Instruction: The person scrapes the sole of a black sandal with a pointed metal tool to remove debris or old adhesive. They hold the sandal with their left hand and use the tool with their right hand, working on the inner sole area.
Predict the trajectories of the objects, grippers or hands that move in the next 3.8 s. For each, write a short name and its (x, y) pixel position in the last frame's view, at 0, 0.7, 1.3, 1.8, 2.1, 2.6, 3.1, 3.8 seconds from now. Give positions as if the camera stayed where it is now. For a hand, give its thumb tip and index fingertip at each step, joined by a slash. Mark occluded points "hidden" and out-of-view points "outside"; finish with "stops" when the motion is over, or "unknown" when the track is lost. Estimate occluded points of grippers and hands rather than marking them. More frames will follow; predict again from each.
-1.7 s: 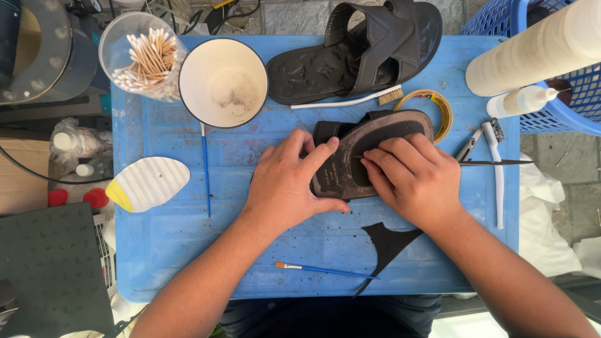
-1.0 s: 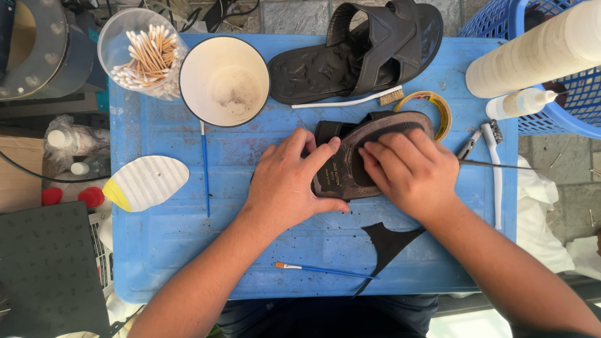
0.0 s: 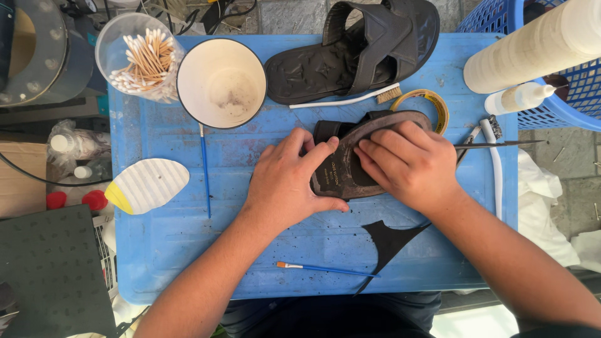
thin pointed metal scraping tool: (459, 146) (463, 151) (446, 165) (468, 200) (457, 215) stops
small reddish-brown sandpaper piece: hidden hidden hidden (428, 161) (429, 158) (434, 156) (365, 155) (363, 149)
left hand: (344, 215)/(335, 143) (345, 215)/(336, 142) (345, 207)/(351, 152) (339, 202)/(341, 149) (337, 206)/(331, 132) (335, 208)/(328, 130) (334, 210)/(330, 134) (332, 209)/(324, 140)
right hand: (362, 151)/(364, 144) (364, 152)/(368, 146) (400, 154)/(397, 142) (421, 190)/(427, 184) (430, 170)/(447, 156) (434, 159)/(450, 150) (349, 152)/(360, 153) (349, 142)/(364, 148)

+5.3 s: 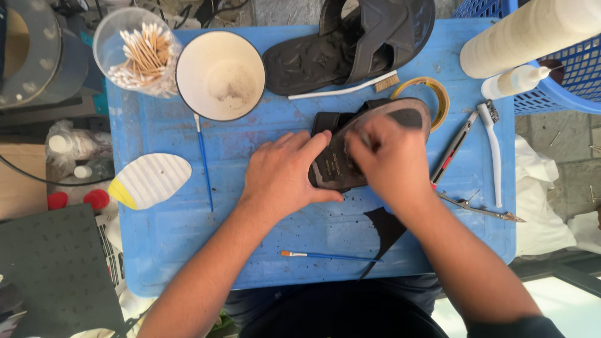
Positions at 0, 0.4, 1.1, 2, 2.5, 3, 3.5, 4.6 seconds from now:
thin pointed metal scraping tool: (465, 206) (465, 206) (465, 206) (465, 206) (465, 206) (465, 206) (465, 206) (464, 191)
small reddish-brown sandpaper piece: (364, 141) (361, 140) (361, 135) (360, 163) (361, 142) (363, 146) (455, 141) (437, 141)
left hand: (336, 202)/(325, 137) (337, 204)/(326, 136) (336, 203)/(323, 137) (338, 204)/(326, 135) (337, 204)/(327, 136) (337, 203)/(323, 136) (341, 199)/(331, 131) (345, 199)/(339, 141)
right hand: (351, 137)/(367, 143) (348, 135)/(362, 141) (351, 129)/(366, 138) (349, 153)/(364, 160) (345, 135)/(357, 138) (347, 140)/(361, 143) (466, 135)/(469, 139) (417, 187)/(418, 171)

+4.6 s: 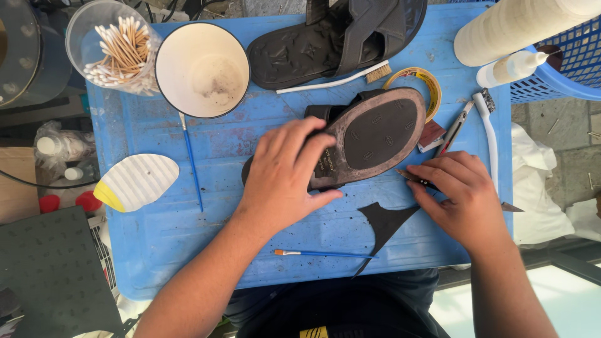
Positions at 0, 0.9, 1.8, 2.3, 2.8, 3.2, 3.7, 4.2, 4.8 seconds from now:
black sandal with worn brown-edged sole: (338, 146) (328, 153) stops
thin pointed metal scraping tool: (458, 191) (438, 118) (435, 130) (435, 138) (437, 133) (438, 134) (440, 148) (436, 156) (437, 162)
left hand: (337, 199)/(329, 140) (319, 199)/(320, 128) stops
right hand: (411, 185)/(411, 169) (350, 132)/(349, 126) (347, 135)/(349, 130) (346, 145)/(348, 142) (348, 137)/(350, 133) (348, 134)/(351, 129) (350, 159)/(353, 154) (348, 161)/(351, 156) (349, 164)/(353, 162)

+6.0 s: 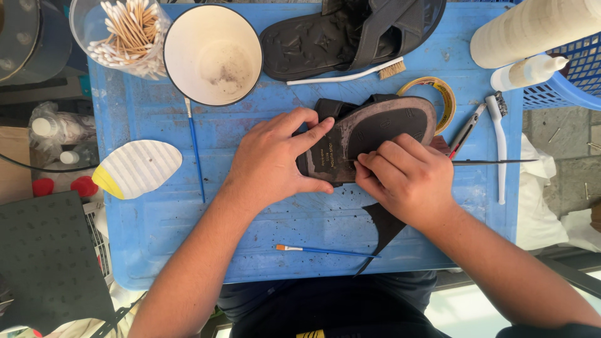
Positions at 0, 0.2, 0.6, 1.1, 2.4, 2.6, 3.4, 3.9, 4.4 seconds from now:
black sandal with worn brown-edged sole: (338, 146) (338, 146) (339, 147) (338, 147) (342, 152) (342, 150) (332, 162) (346, 150) (349, 152)
thin pointed metal scraping tool: (454, 162) (455, 169) (453, 170) (453, 168) (447, 169) (443, 171) (464, 169) (480, 161) (482, 168)
left hand: (328, 195)/(332, 124) (327, 195)/(332, 124) (328, 195)/(333, 123) (326, 195)/(332, 124) (328, 195)/(329, 126) (338, 203)/(335, 136) (334, 204)/(334, 165) (335, 188)/(341, 155) (346, 201)/(349, 169)
right hand: (361, 161)/(366, 160) (361, 170)/(365, 166) (360, 167)/(365, 165) (358, 165)/(363, 164) (403, 153)/(421, 150) (397, 161)/(414, 155) (380, 159)/(386, 146) (392, 161)/(397, 146) (390, 168)/(394, 153)

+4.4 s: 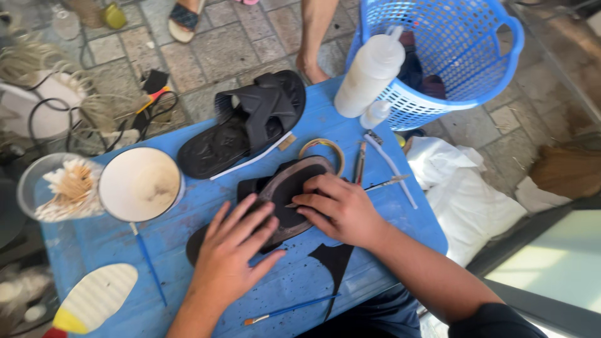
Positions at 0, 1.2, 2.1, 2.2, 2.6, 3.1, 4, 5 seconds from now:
thin pointed metal scraping tool: (364, 190) (347, 192) (348, 196) (348, 197) (341, 180) (343, 192) (339, 189) (345, 192)
left hand: (278, 253)/(271, 225) (275, 257)/(248, 193) stops
right hand: (301, 214)/(296, 201) (290, 224)/(287, 219) (287, 222)/(286, 218) (288, 221)/(286, 218) (278, 207)/(274, 200) (276, 209)/(274, 203) (275, 214)/(273, 208) (277, 215)/(276, 211)

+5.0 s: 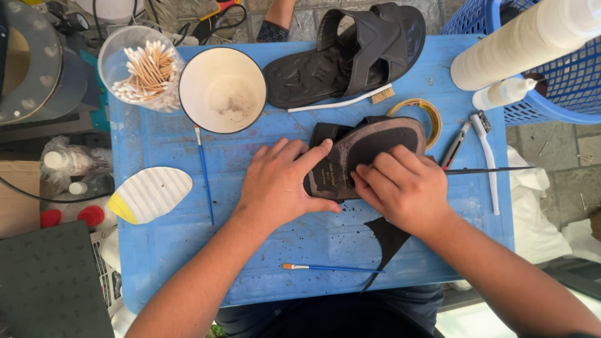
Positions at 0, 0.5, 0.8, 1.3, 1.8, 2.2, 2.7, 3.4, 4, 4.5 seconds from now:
thin pointed metal scraping tool: (448, 172) (445, 172) (444, 170) (445, 174) (447, 175) (440, 163) (447, 154) (442, 151) (441, 150) (446, 154)
left hand: (335, 215)/(328, 143) (334, 216)/(328, 143) (334, 216)/(327, 143) (335, 216)/(327, 144) (338, 216)/(327, 144) (342, 213)/(344, 149) (344, 213)/(320, 142) (345, 215)/(327, 144) stops
right hand: (357, 175)/(360, 170) (355, 175)/(360, 170) (356, 174)/(360, 169) (356, 177)/(361, 174) (357, 171)/(363, 169) (387, 158)/(387, 145) (367, 161)/(370, 151) (363, 161)/(363, 150) (362, 159)/(368, 149) (363, 156)/(369, 148)

